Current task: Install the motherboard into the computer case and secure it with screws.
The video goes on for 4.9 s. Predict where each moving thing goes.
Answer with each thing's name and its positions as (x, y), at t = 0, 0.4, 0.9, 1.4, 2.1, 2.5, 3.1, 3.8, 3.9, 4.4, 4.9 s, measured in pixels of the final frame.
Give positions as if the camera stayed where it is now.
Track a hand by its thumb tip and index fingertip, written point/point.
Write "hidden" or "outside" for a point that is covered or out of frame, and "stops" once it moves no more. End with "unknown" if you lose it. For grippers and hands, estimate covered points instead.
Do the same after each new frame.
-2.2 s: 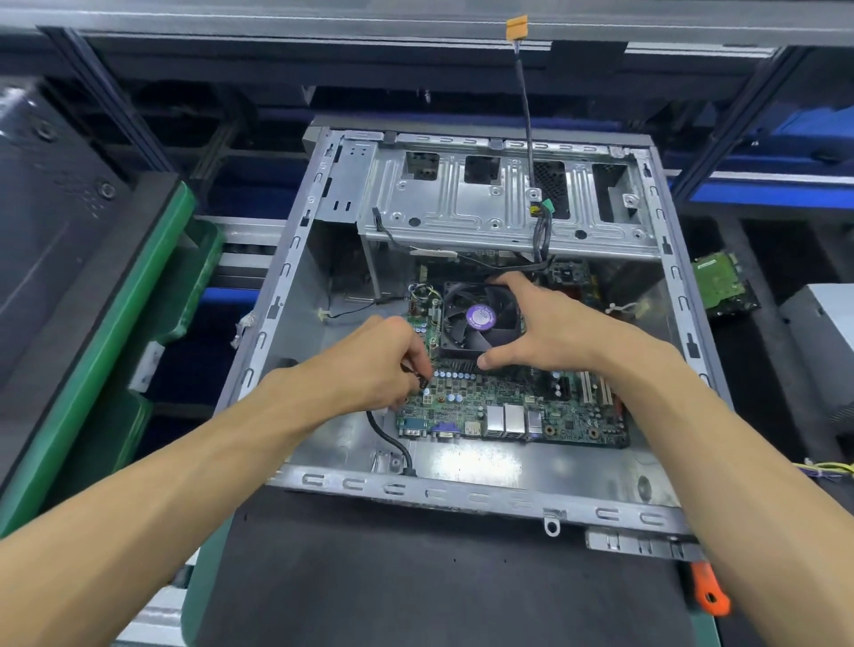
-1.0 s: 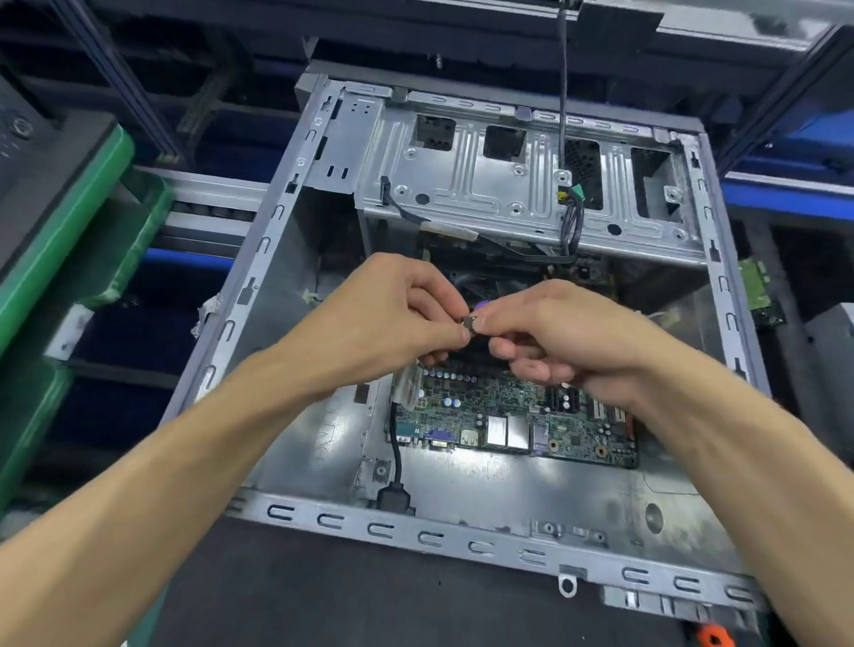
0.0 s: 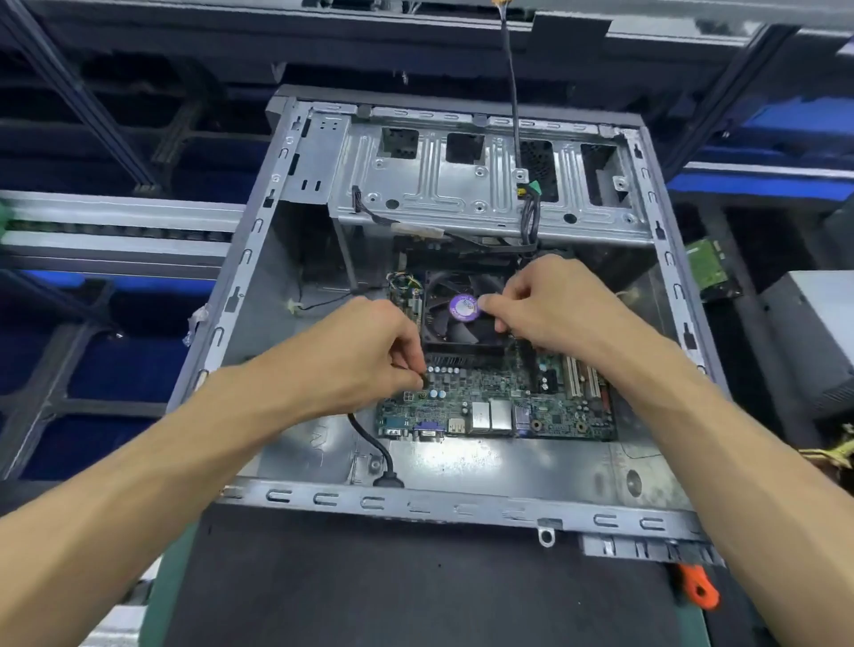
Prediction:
green motherboard with CPU fan: (494, 350) (501, 356) (498, 354) (495, 355) (501, 355) (489, 346) (494, 372) (491, 387) (490, 388) (490, 391) (490, 396)
black cable with white tag: (352, 418) (348, 428) (348, 431) (355, 434) (358, 429) (366, 413) (367, 433) (391, 414) stops
left hand: (421, 380)/(419, 379) (411, 400)/(402, 401) (410, 395)/(405, 399) (404, 398)/(403, 403) (411, 412)/(413, 386) (392, 398)/(367, 406) (400, 415)/(395, 410) (387, 393)/(359, 391) (385, 395)/(357, 399) (360, 391)/(354, 406) (349, 394)/(347, 394)
right hand: (476, 297)/(504, 335) (484, 297)/(506, 316) (484, 293)/(502, 314) (482, 290)/(501, 311) (458, 317)/(488, 292) (464, 359)/(476, 262) (471, 394)/(472, 287) (476, 429)/(443, 321) (478, 429)/(445, 317) (460, 428)/(441, 330) (464, 439)/(445, 340)

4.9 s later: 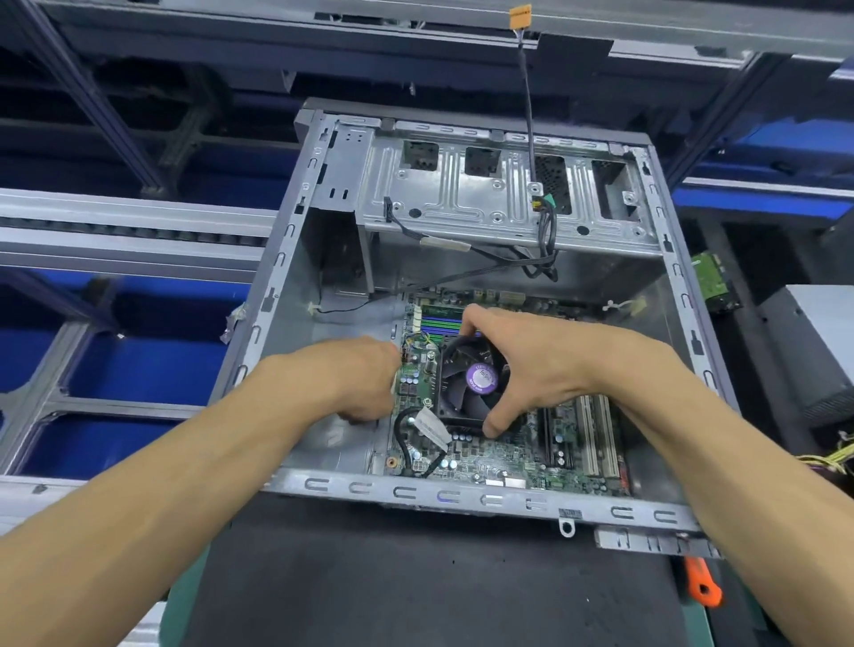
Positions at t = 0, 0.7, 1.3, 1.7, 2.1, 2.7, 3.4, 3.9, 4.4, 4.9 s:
green motherboard with CPU fan: (504, 399) (504, 395) (502, 388) (525, 381) stops
orange and black screwdriver: (698, 574) (698, 574) (698, 574) (698, 574) (698, 574) (697, 521) outside outside outside outside
left hand: (368, 394)/(368, 394) (377, 381)/(381, 394) (407, 389)/(383, 415) (452, 353)/(451, 369) (591, 388)/(593, 410) (784, 619)/outside (786, 566)/(798, 581) (729, 545)/(723, 541) (713, 545)/(707, 530) (728, 542)/(721, 546)
right hand: (481, 439)/(463, 344) (482, 438)/(456, 341) (481, 433)/(463, 322) (516, 430)/(502, 402) (795, 461)/(835, 528) (675, 533)/(702, 535) outside outside outside outside

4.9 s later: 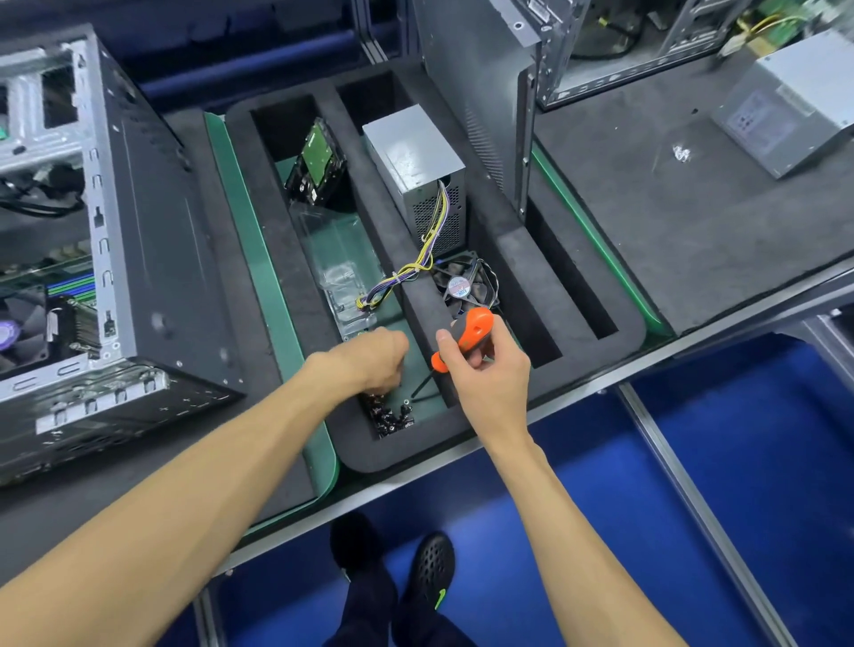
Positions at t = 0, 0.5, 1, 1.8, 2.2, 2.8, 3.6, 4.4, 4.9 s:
orange and black screwdriver: (452, 351) (452, 341) (450, 345) (454, 338) (461, 313) (364, 212) outside outside outside
small metal screw: hidden hidden hidden hidden (412, 342) (140, 221) outside outside outside
left hand: (384, 367)/(387, 372) (391, 351)/(395, 359) (385, 378)/(391, 377) (398, 382)/(399, 375) (392, 336)/(409, 341) (129, 218)/(134, 215) outside outside outside
right hand: (443, 331)/(467, 352) (442, 321)/(467, 346) (442, 321)/(465, 345) (444, 316)/(467, 342) (463, 285)/(468, 301) (450, 169)/(419, 196) outside outside outside

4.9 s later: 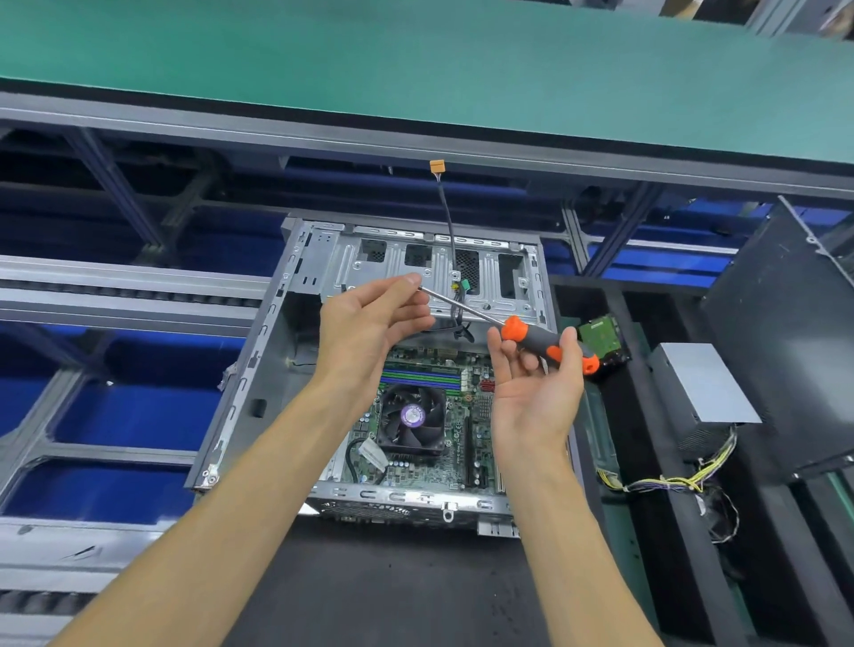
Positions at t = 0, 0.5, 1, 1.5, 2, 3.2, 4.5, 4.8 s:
orange and black screwdriver: (526, 335) (529, 328) (573, 321) (504, 343) (494, 347) (484, 344) (489, 340) (489, 337)
small metal screw: (420, 287) (429, 278) (473, 359) (470, 380) (466, 386) hidden hidden hidden
left hand: (416, 282)/(421, 290) (423, 271)/(431, 284) (456, 430)/(454, 371) (450, 437)/(451, 380) (450, 435)/(450, 380) (450, 436)/(450, 381) (492, 327)/(495, 316) (506, 327)/(487, 314)
right hand: (563, 329)/(538, 342) (565, 321)/(543, 335) (589, 291)/(585, 302) (487, 333)/(508, 343) (476, 341)/(496, 347) (462, 318)/(468, 301) (465, 353)/(475, 338) (467, 350)/(477, 341)

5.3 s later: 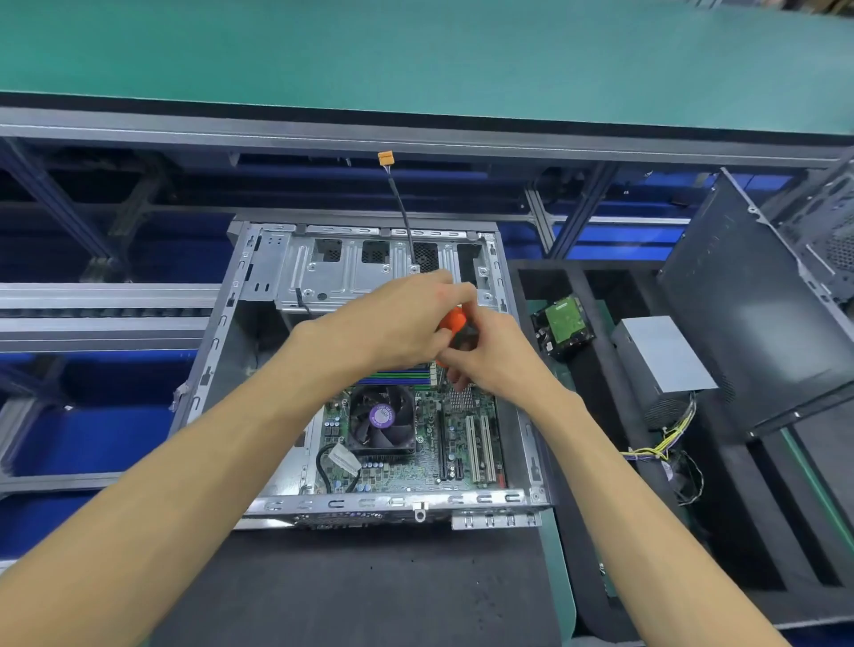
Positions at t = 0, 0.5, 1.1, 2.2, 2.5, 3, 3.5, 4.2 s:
orange and black screwdriver: (454, 332) (453, 330) (452, 330) (446, 327) (449, 330) (450, 330) (551, 315) (753, 503)
left hand: (458, 330)/(467, 312) (472, 326)/(443, 300) (462, 327)/(461, 305) (466, 322)/(441, 294) (463, 330)/(452, 305) (467, 331)/(450, 308) (511, 290)/(498, 292) (620, 514)/(629, 517)
right hand: (436, 349)/(443, 339) (430, 347)/(437, 344) (432, 349)/(442, 343) (427, 349)/(439, 347) (430, 349)/(441, 341) (429, 350)/(444, 348) (537, 285)/(541, 314) (744, 459)/(746, 496)

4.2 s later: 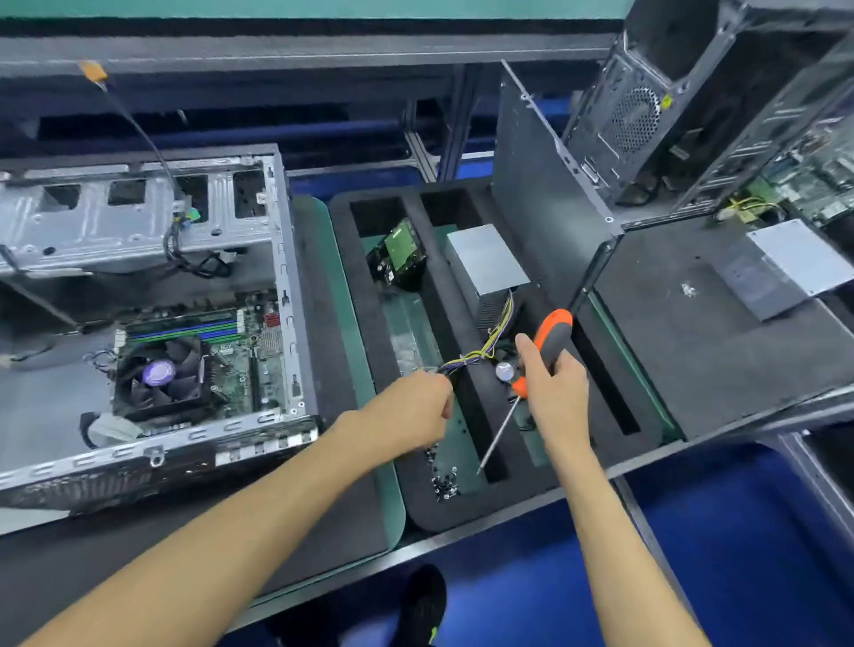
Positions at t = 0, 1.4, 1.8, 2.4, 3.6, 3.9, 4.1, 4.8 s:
orange and black screwdriver: (531, 374) (558, 350) (477, 301) (268, 273) (180, 245) (171, 207) (82, 213) (15, 294)
small metal screw: hidden (465, 388) (360, 325) (104, 290) (35, 228) (37, 256) outside outside
left hand: (427, 414)/(442, 415) (481, 370)/(476, 376) (348, 321)/(359, 313) (45, 298)/(84, 289) outside/(14, 227) (107, 374)/(99, 334) (106, 388)/(111, 357) (114, 422)/(118, 381)
right hand: (522, 336)/(525, 368) (570, 317)/(551, 341) (497, 264)/(483, 298) (286, 231)/(266, 262) (209, 209)/(161, 232) (174, 167)/(170, 203) (42, 180)/(81, 211) outside/(19, 301)

